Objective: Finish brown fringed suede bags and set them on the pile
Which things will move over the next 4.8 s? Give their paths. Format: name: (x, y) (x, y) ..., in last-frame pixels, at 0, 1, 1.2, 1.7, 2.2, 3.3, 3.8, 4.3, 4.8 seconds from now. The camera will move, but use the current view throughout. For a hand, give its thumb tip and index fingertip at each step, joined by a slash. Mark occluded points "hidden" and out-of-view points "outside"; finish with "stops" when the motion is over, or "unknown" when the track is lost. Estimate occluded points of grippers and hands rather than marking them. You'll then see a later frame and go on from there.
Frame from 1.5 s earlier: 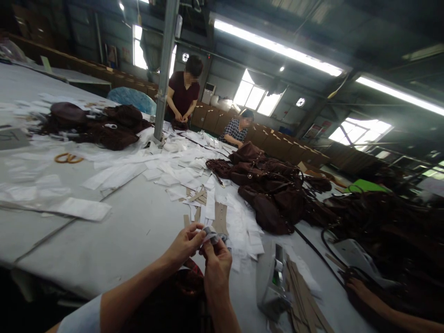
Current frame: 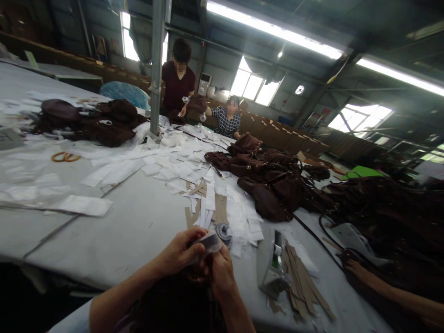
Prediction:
brown fringed suede bag: (179, 303) (182, 301) (181, 303) (182, 301) (181, 302) (177, 296) (188, 296) (189, 297) (192, 269)
gray wrapped strap coil: (207, 245) (198, 236) (199, 238) (197, 249) (198, 260) (193, 260) (198, 257) (198, 258) (198, 241)
left hand: (205, 245)/(209, 239) (195, 221)/(201, 235) (198, 225)/(202, 242) (204, 236)/(197, 254) (205, 253)/(196, 265) (196, 261)/(203, 266) (197, 260)/(202, 264) (199, 256)/(202, 258) (200, 238)/(200, 248)
right hand: (207, 240)/(202, 240) (210, 234)/(214, 221) (199, 241)/(201, 228) (199, 246)/(195, 238) (197, 262)/(193, 247) (194, 266)/(190, 256) (196, 263)/(195, 249) (198, 266)/(199, 253) (214, 224)/(213, 219)

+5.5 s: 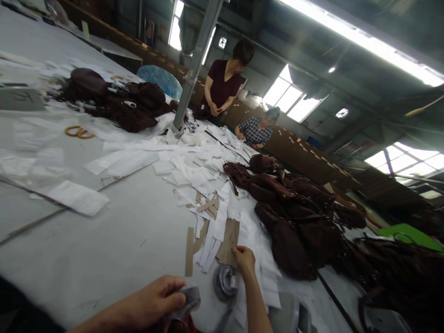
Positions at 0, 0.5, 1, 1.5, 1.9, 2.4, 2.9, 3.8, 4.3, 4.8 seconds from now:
brown fringed suede bag: (177, 326) outside outside outside outside outside outside outside outside outside
gray wrapped strap coil: (189, 300) (185, 299) (188, 315) (187, 311) (187, 310) outside outside outside outside outside
cardboard strip: (234, 240) (239, 253) (239, 255) (257, 263) (212, 328) outside outside hidden hidden hidden
left hand: (192, 297)/(189, 308) (186, 299)/(183, 310) (190, 318)/(188, 325) (191, 305)/(190, 318) (186, 303)/(187, 319) outside outside outside outside outside
right hand: (235, 247)/(236, 248) (245, 263)/(243, 262) (239, 260)/(238, 263) (262, 272)/(253, 265) outside/(213, 332) outside/(197, 331) outside outside outside/(207, 315) outside

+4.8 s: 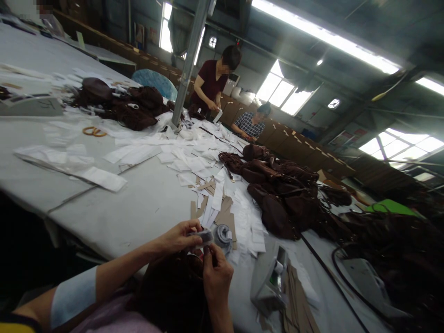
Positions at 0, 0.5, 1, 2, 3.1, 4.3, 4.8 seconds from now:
brown fringed suede bag: (173, 291) (176, 289) (176, 290) (178, 290) (177, 301) (172, 308) (174, 306)
gray wrapped strap coil: (204, 238) (209, 238) (210, 240) (209, 243) (211, 248) (204, 276) (202, 265)
cardboard strip: hidden (207, 229) (206, 228) (209, 229) (215, 236) (205, 277) (203, 262)
left hand: (206, 240)/(200, 237) (208, 242)/(206, 218) (208, 244)/(210, 236) (209, 244)/(205, 248) (209, 258)/(201, 263) (198, 279)/(193, 280) (200, 264)/(192, 271)
right hand: (207, 248)/(205, 243) (213, 245)/(214, 240) (213, 248)/(219, 243) (219, 230)/(214, 229) (212, 249)/(212, 253) (215, 270)/(205, 270) (207, 258)/(206, 264)

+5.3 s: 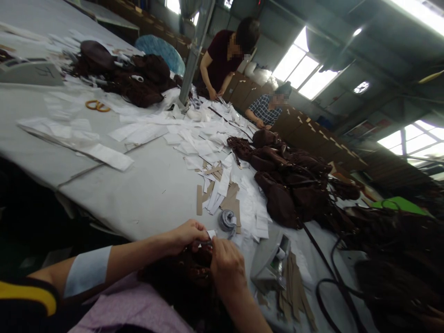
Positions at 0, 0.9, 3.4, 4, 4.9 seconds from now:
brown fringed suede bag: (182, 282) (188, 287) hidden (186, 301) (187, 295)
right hand: (217, 244)/(211, 241) (213, 236)/(209, 246) (261, 295)/(256, 300) (216, 247)/(211, 254) (213, 241)/(211, 238)

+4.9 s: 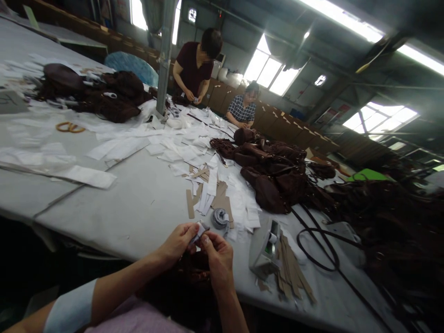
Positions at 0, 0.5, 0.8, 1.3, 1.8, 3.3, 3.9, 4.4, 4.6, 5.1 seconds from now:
brown fringed suede bag: (184, 291) (183, 290) (183, 287) (184, 288) (182, 287) (186, 270) (184, 270) (183, 268) (178, 264) (177, 263)
gray wrapped strap coil: (198, 231) (206, 235) (206, 234) (206, 232) (204, 226) (190, 202) (183, 207) (183, 211) (181, 202) (164, 202)
cardboard strip: (200, 230) (204, 234) (204, 235) (201, 232) (198, 230) (188, 204) (184, 207) (182, 210) (177, 202) hidden
left hand: (201, 224)/(202, 237) (204, 230)/(203, 244) (204, 230)/(202, 246) (200, 230)/(202, 243) (195, 230)/(198, 240) (189, 207)/(192, 209) (179, 207)/(183, 208) (180, 210)/(178, 205) (177, 207)/(176, 200) (201, 251)/(194, 262)
right hand: (203, 235)/(202, 235) (206, 239)/(209, 231) (207, 239)/(209, 228) (207, 233)/(211, 227) (205, 238)/(205, 231) (219, 228)/(224, 216) (220, 264)/(218, 250) (218, 255)/(216, 247) (220, 255)/(212, 263) (194, 267)/(190, 273)

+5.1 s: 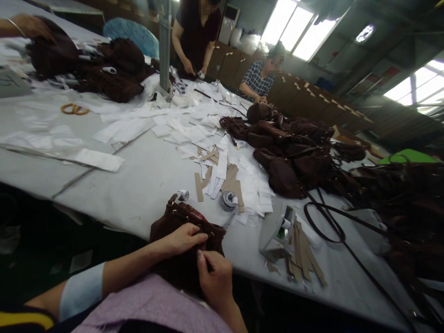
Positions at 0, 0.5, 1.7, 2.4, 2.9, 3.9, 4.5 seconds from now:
brown fringed suede bag: (186, 248) (176, 247) (207, 247) (210, 249) (193, 251) (195, 240) (192, 246)
left hand: (210, 238)/(203, 248) (182, 219)/(176, 228) (185, 229)/(184, 231) (195, 251)/(193, 254) (201, 231)/(197, 227) (201, 197)/(200, 213) (207, 221)/(205, 229)
right hand: (202, 253)/(199, 258) (216, 244)/(213, 235) (227, 213)/(230, 225) (217, 230)/(212, 237) (228, 224)/(214, 232) (219, 201)/(211, 214) (212, 214)/(211, 226)

